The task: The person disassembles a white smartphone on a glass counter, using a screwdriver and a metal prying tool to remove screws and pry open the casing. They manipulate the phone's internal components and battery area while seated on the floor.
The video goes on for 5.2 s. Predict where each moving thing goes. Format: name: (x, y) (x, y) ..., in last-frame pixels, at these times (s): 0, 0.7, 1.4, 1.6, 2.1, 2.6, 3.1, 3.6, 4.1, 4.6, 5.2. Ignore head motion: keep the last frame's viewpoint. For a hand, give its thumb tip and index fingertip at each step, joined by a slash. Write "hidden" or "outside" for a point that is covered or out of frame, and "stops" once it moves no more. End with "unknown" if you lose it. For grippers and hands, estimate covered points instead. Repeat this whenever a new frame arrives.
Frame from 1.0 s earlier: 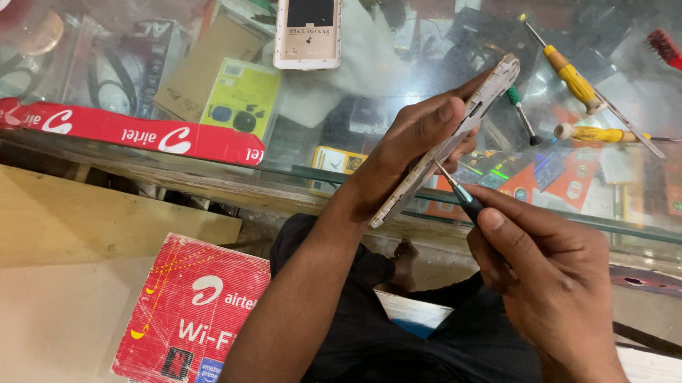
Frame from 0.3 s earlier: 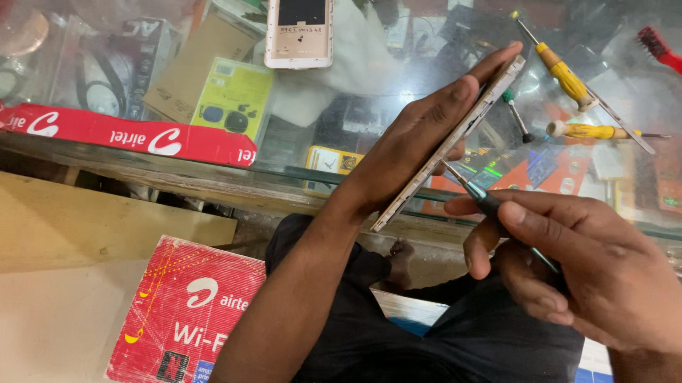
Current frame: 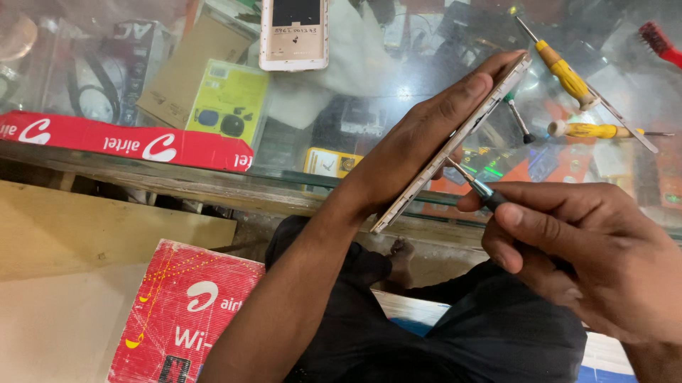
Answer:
white smartphone without back cover: (453, 141) (453, 144) (451, 141) (452, 143) (435, 140) (429, 140) (429, 141) (437, 143) (441, 143) (445, 145) (406, 121)
black and teal screwdriver: (490, 198) (487, 196) (485, 196) (485, 196) (461, 189) (464, 221) (476, 203) (469, 192) (480, 200) (488, 202) (499, 158)
left hand: (470, 92)/(507, 59) (477, 91)/(508, 61) (474, 89)/(513, 60) (474, 90)/(513, 63) (461, 79)/(498, 57) (443, 80)/(495, 55) (443, 80)/(491, 53) (454, 84)/(492, 54) (458, 87)/(495, 56) (455, 88)/(491, 54) (400, 62)/(451, 78)
right hand: (515, 206)/(470, 201) (504, 198)/(483, 218) (483, 202)/(502, 183) (491, 200)/(505, 184) (472, 203)/(453, 216) (480, 192)/(432, 210) (457, 205)/(471, 176) (491, 204)/(479, 233) (472, 195)/(497, 178) (478, 199)/(500, 184) (483, 157)/(502, 145)

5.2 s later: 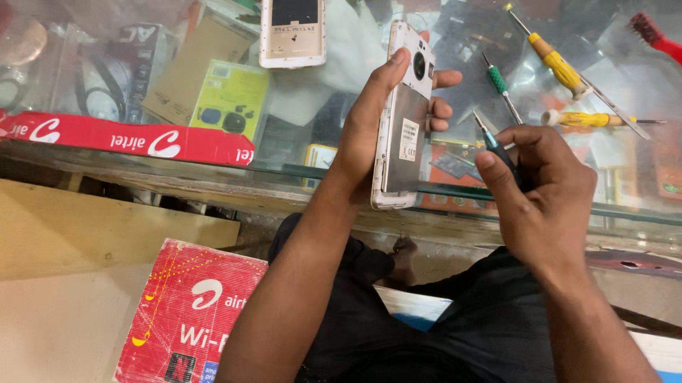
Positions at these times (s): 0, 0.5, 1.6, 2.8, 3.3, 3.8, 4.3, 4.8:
white smartphone without back cover: (405, 117) (412, 121) (422, 121) (431, 123) (413, 117) (419, 111) (423, 110) (426, 108)
black and teal screwdriver: (498, 152) (518, 135) (519, 143) (565, 138) (556, 153) outside (657, 72) (657, 72)
yellow screwdriver with dark tip: (594, 119) (594, 119) (594, 119) (594, 119) (594, 119) (594, 119) (579, 114) (681, 90)
left hand: (397, 58)/(449, 74) (386, 59)/(378, 37) (403, 181)/(405, 69) (425, 190)/(412, 72) (404, 179)/(399, 87) (421, 129)/(389, 62) (421, 112)/(389, 61) (423, 119)/(394, 61)
right hand: (482, 151)/(500, 139) (498, 142)/(499, 125) (438, 191)/(458, 122) (538, 144)/(545, 125) (496, 193)/(514, 163) (666, 141)/(678, 122) (570, 144)/(579, 120) (632, 107)/(656, 77)

